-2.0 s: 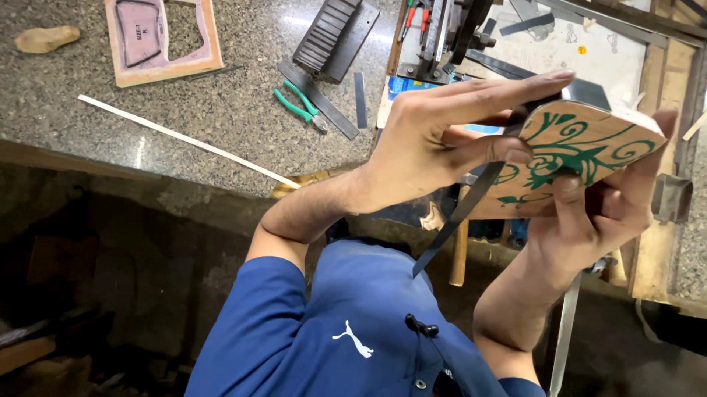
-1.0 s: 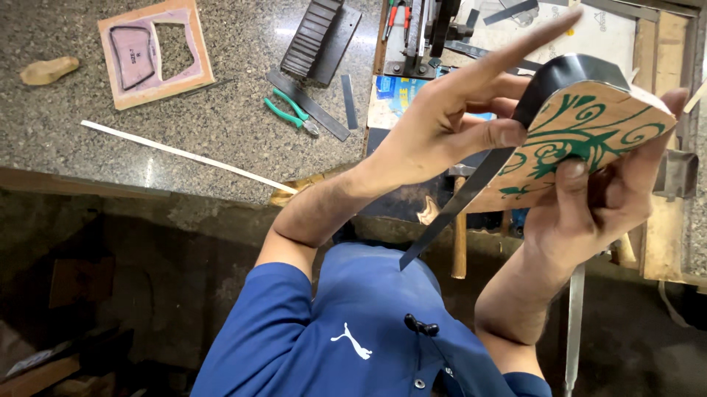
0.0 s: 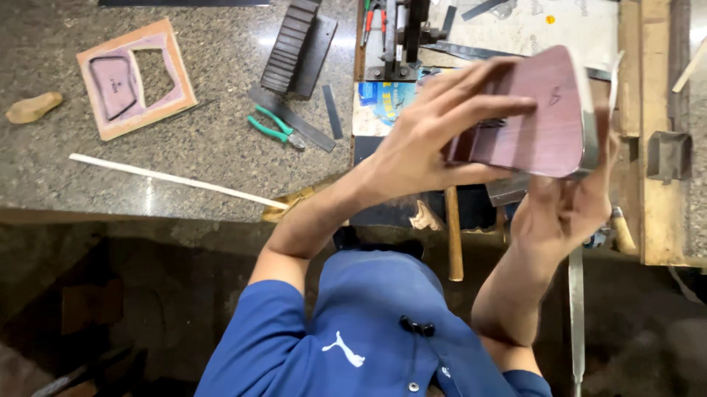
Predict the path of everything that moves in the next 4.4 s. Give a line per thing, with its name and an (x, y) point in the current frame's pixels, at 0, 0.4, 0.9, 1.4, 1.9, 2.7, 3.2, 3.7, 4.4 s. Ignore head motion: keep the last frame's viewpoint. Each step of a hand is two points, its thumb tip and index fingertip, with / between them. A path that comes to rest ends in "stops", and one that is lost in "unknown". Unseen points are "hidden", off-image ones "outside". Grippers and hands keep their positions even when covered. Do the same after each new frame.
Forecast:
pink wooden template block marked SIZE-7 R: (521, 116) (494, 121) (475, 133) (425, 158) (410, 180) (412, 250) (405, 228) (376, 244) (375, 221)
long dark steel strip with bent end: (585, 149) (336, 156) (329, 163) (328, 201) (325, 216) (389, 250) (383, 241) (357, 236) (352, 213)
left hand: (500, 178)/(520, 105) (461, 153)/(481, 138) (441, 158)/(457, 144) (417, 187)/(429, 152) (403, 209)/(413, 179) (385, 260)/(400, 228) (385, 284)/(380, 243) (359, 293)/(355, 271) (342, 274)/(330, 247)
right hand: (537, 166)/(595, 116) (545, 192)/(585, 148) (534, 200)/(559, 149) (450, 195)/(460, 174) (431, 208)/(442, 192) (427, 260)/(432, 238) (420, 248)/(428, 217) (385, 261)/(397, 224) (382, 253)/(414, 199)

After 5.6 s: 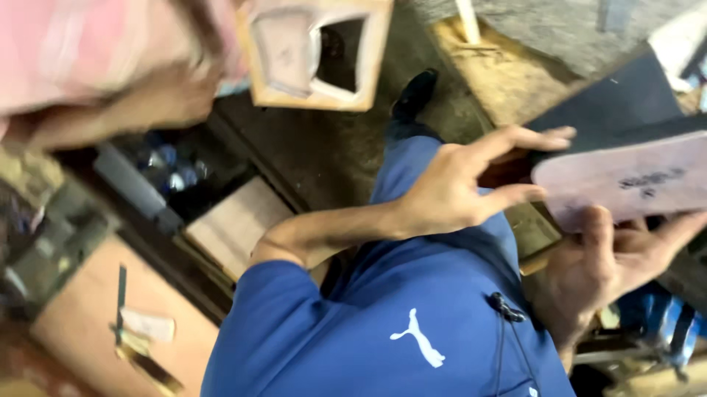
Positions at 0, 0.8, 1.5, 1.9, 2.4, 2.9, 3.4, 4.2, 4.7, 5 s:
pink wooden template block marked SIZE-7 R: (635, 182) (632, 149) (631, 147) (648, 140) (661, 134) (668, 75) (655, 28) (678, 82) (689, 127) (679, 145)
long dark steel strip with bent end: (641, 135) (612, 104) (612, 101) (664, 76) (704, 64) outside outside (696, 14) outside outside
left hand: (539, 195)/(554, 147) (550, 170)/(559, 119) (545, 172)/(555, 119) (542, 164)/(554, 110) (548, 154)/(561, 107) (548, 96)/(567, 48) (540, 55)/(561, 9) (563, 115)/(579, 63) (575, 160)/(589, 110) (577, 170)/(586, 122)
right hand: (584, 204)/(700, 183) (597, 175)/(677, 146) (595, 173)/(683, 141) (598, 179)/outside (604, 177)/outside (603, 133)/outside (594, 81)/outside (620, 141)/outside (634, 173)/outside (630, 184)/outside

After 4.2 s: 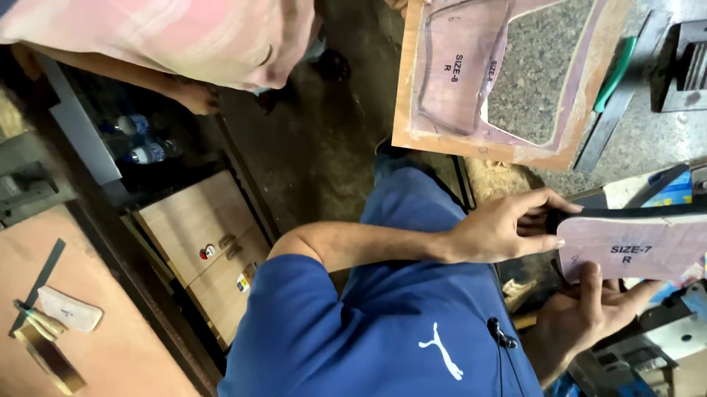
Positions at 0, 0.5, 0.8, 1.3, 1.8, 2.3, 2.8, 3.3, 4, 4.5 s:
pink wooden template block marked SIZE-7 R: (632, 248) (629, 275) (619, 282) (602, 272) (584, 239) (564, 238) (559, 230) (557, 228) (557, 225) (554, 222)
long dark steel strip with bent end: (652, 211) (660, 240) (651, 248) (632, 239) (630, 194) (623, 167) (628, 163) (633, 163) (633, 164) (629, 170)
left hand: (559, 246)/(577, 214) (557, 277)/(573, 244) (553, 282)/(567, 249) (538, 274)/(550, 244) (527, 222)/(536, 195) (526, 197)/(538, 174) (534, 192)/(541, 176) (536, 189)/(547, 164) (529, 188)/(538, 163) (526, 189)/(531, 164)
right hand: (587, 271)/(665, 264) (586, 291)/(656, 283) (580, 297)/(648, 290) (571, 291)/(633, 279) (563, 260)/(620, 256) (545, 247)/(603, 256) (540, 240)/(590, 249) (541, 239)/(588, 247) (539, 237)/(585, 244) (538, 235)/(583, 241)

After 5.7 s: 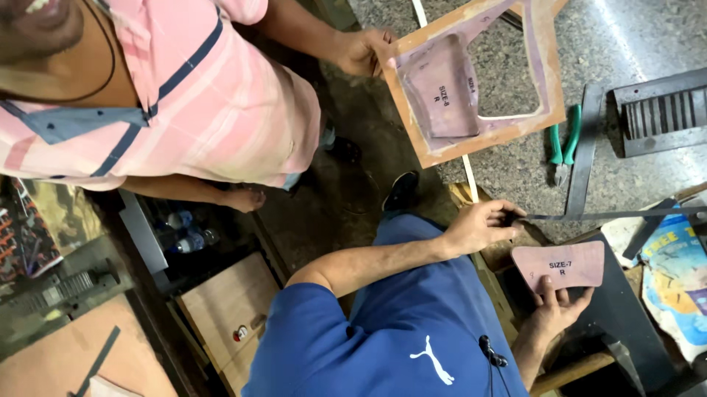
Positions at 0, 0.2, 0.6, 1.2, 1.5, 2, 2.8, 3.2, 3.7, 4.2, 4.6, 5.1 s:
pink wooden template block marked SIZE-7 R: (559, 266) (562, 267) (565, 269) (567, 271) (565, 270) (564, 270) (560, 267) (558, 266) (547, 273) (548, 294) (558, 290) (576, 264)
long dark steel strip with bent end: (613, 215) (617, 212) (614, 204) (581, 173) (570, 162) (569, 159) (563, 162) (571, 168) (578, 185) (586, 204) (625, 218) (668, 192)
left hand: (518, 233)/(523, 215) (517, 233)/(523, 215) (511, 225)/(520, 205) (493, 198)/(505, 179) (485, 189)/(498, 171) (484, 184)/(497, 165) (480, 182)/(493, 161) (482, 181)/(497, 165) (471, 185)/(484, 168) (490, 200)/(505, 182) (511, 224)/(524, 205) (511, 236)/(517, 212)
right hand: (547, 278)/(595, 280) (548, 279)/(596, 280) (552, 282)/(596, 281) (554, 283)/(587, 279) (559, 276)/(586, 275) (571, 271)/(585, 277) (571, 266)/(589, 273) (567, 268)/(589, 272) (547, 288)/(571, 290) (542, 318)/(565, 318) (560, 313)/(584, 307) (585, 287)/(610, 274)

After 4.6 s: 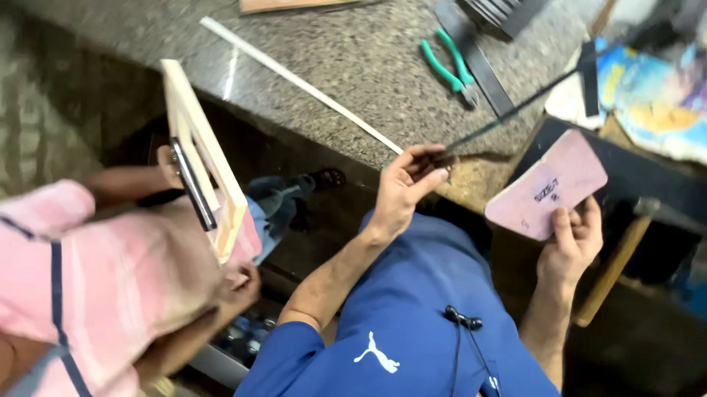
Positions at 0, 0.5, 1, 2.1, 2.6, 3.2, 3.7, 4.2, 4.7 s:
pink wooden template block marked SIZE-7 R: (547, 190) (543, 156) (490, 129) (298, 48) (315, 66) (376, 8) outside outside outside
long dark steel strip with bent end: (530, 99) (537, 56) outside outside outside (382, 4) (381, 8) (393, 10) outside
left hand: (443, 175)/(442, 150) (445, 188)/(436, 163) (391, 87)/(390, 60) (323, 10)/outside (323, 4)/outside (321, 50)/(339, 34) (319, 60)/(337, 43) (323, 65)/(341, 48) (312, 53)/(325, 34)
right hand: (561, 211)/(582, 188) (566, 172)/(581, 143) (507, 140)/(523, 113) (326, 20)/(334, 30) (342, 50)/(356, 58) (387, 15)/(403, 1) outside outside outside

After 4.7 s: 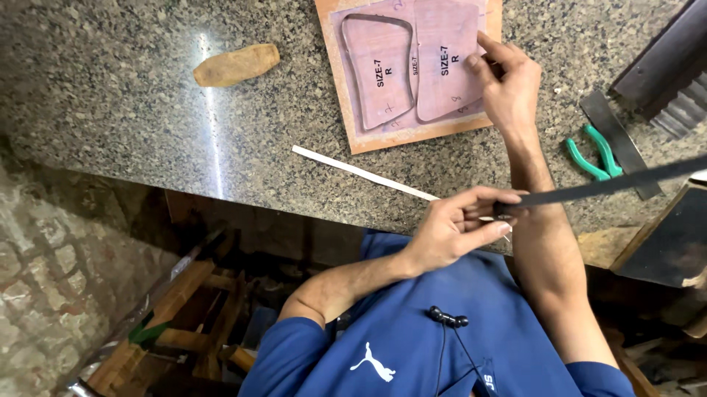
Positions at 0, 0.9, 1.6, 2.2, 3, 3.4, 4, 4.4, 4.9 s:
pink wooden template block marked SIZE-7 R: (446, 61) (507, 114) (551, 216) (515, 152) (475, 131) (475, 130) (478, 72) (469, 81) (457, 81)
long dark steel strip with bent end: (619, 184) (423, 111) (548, 166) (424, 131) (441, 125) (440, 124) (439, 71) (435, 78) (427, 80)
left hand: (503, 227)/(513, 202) (393, 181)/(382, 151) (473, 221)/(474, 194) (404, 207)/(391, 183) (432, 194)/(416, 166) (432, 189)/(414, 161) (451, 116)/(432, 94) (444, 126)/(431, 100) (431, 127)/(433, 108)
right hand: (471, 61)/(481, 34) (548, 108)/(542, 89) (573, 178)/(575, 172) (539, 170)/(551, 135) (489, 165)/(532, 102) (489, 162)/(528, 100) (504, 75)/(506, 51) (489, 75)/(489, 67) (476, 73)/(479, 65)

